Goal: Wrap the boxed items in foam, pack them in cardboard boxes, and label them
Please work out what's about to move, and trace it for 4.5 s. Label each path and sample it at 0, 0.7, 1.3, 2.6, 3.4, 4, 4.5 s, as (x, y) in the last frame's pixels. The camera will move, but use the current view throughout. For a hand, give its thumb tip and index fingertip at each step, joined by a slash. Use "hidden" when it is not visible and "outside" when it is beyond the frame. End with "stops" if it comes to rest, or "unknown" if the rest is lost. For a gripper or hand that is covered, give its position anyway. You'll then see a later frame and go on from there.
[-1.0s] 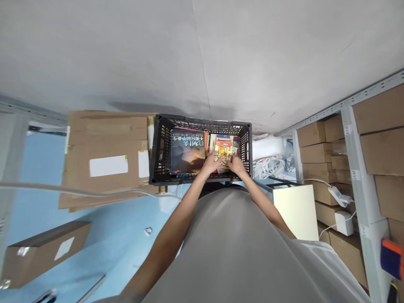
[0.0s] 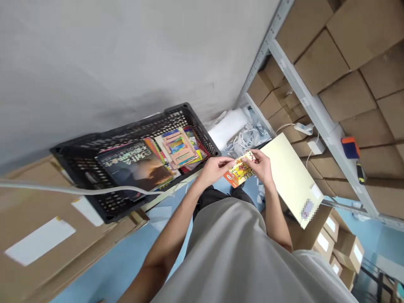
small colorful book: (241, 169) (315, 180) (328, 179) (326, 181) (333, 181) (329, 175) (327, 178)
left hand: (237, 163)/(237, 164) (317, 179)/(307, 176) (327, 182)/(324, 176) (325, 181)/(314, 178) (328, 179)/(322, 173) (327, 179)/(324, 176) (322, 176)/(315, 167)
right hand: (241, 158)/(245, 154) (321, 183)/(315, 176) (333, 182)/(324, 177) (338, 184)/(325, 179) (339, 184)/(326, 181) (332, 181)/(322, 175) (338, 184)/(325, 179)

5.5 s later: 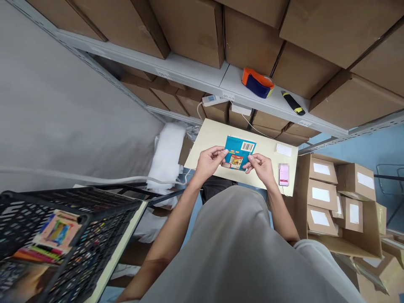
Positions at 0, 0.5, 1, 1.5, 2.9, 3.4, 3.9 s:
small colorful book: (239, 154) (241, 152) (248, 154) (236, 150) (211, 138) stops
left hand: (230, 151)/(227, 152) (241, 158)/(244, 153) (254, 166)/(257, 153) (229, 149)/(227, 147) (205, 145)/(207, 140) unknown
right hand: (248, 156)/(247, 161) (244, 154)/(240, 149) (241, 154)/(239, 156) (243, 154)/(242, 153) (215, 138)/(219, 142) (161, 145)/(164, 146) (165, 167)/(166, 168)

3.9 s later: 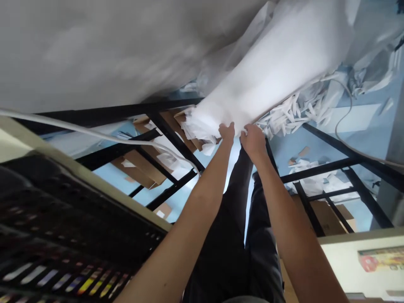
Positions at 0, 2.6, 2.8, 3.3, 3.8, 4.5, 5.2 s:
white foam sheet: (271, 72) outside outside outside outside outside (393, 302)
right hand: (244, 132)/(243, 129) outside outside outside/(368, 301) (357, 282)/(353, 277) outside (343, 260)/(361, 266)

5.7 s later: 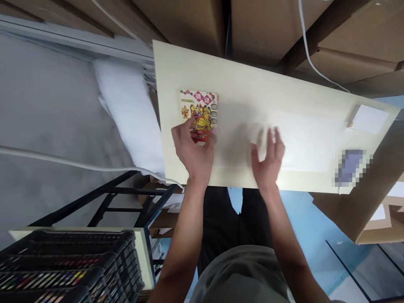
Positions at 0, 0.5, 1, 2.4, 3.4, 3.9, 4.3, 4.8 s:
small colorful book: (199, 114) (190, 113) (243, 140) (244, 137) (242, 134) (245, 135) (258, 141) (249, 137)
white foam sheet: (278, 141) (278, 141) (278, 141) (278, 138) (282, 138) (289, 146) (299, 152) (295, 148)
left hand: (213, 131)/(195, 119) (183, 122)/(177, 126) (234, 145)/(231, 148) (218, 144)/(211, 138) (235, 150)/(231, 138) (244, 155)/(241, 142) (248, 161)/(255, 146) (243, 157)/(243, 142)
right hand: (252, 145)/(263, 128) (217, 132)/(217, 127) (251, 144)/(253, 143) (261, 139)/(256, 136) (240, 140)/(236, 128) (248, 138)/(242, 124) (273, 141)/(260, 130) (252, 144)/(250, 128)

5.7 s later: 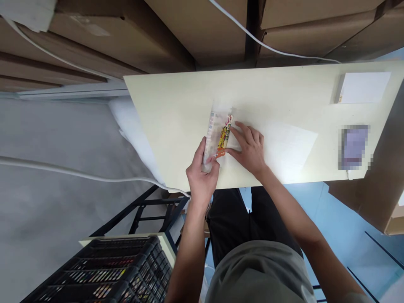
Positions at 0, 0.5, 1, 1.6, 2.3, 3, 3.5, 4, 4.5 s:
small colorful book: (218, 137) (236, 140) (242, 138) (243, 140) (277, 143) (310, 146) (300, 149) (173, 143) (136, 111)
white foam sheet: (260, 141) (269, 145) (267, 143) (268, 142) (286, 143) (311, 145) (300, 149) (173, 143) (136, 111)
left hand: (214, 159)/(206, 137) (225, 163)/(227, 140) (238, 170)/(250, 147) (233, 147)/(228, 142) (270, 156)/(269, 144) (303, 163)/(301, 153) (280, 150)/(277, 146) (175, 142)/(177, 135) (161, 128)/(153, 116)
right hand: (223, 148)/(228, 129) (248, 144)/(243, 131) (255, 135)/(254, 132) (259, 146)/(253, 138) (285, 147)/(280, 142) (307, 150)/(296, 147) (304, 153)/(299, 147) (204, 141)/(202, 131) (178, 126)/(179, 108)

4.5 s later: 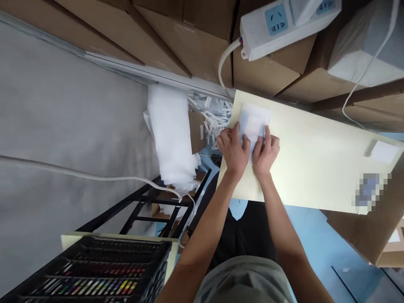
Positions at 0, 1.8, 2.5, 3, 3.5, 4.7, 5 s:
small colorful book: (254, 124) (258, 140) stops
white foam sheet: (254, 124) (258, 140) stops
left hand: (243, 136)/(237, 124) outside outside outside outside (378, 221)/(375, 210) (357, 212)/(363, 211)
right hand: (261, 139)/(264, 126) outside outside unknown

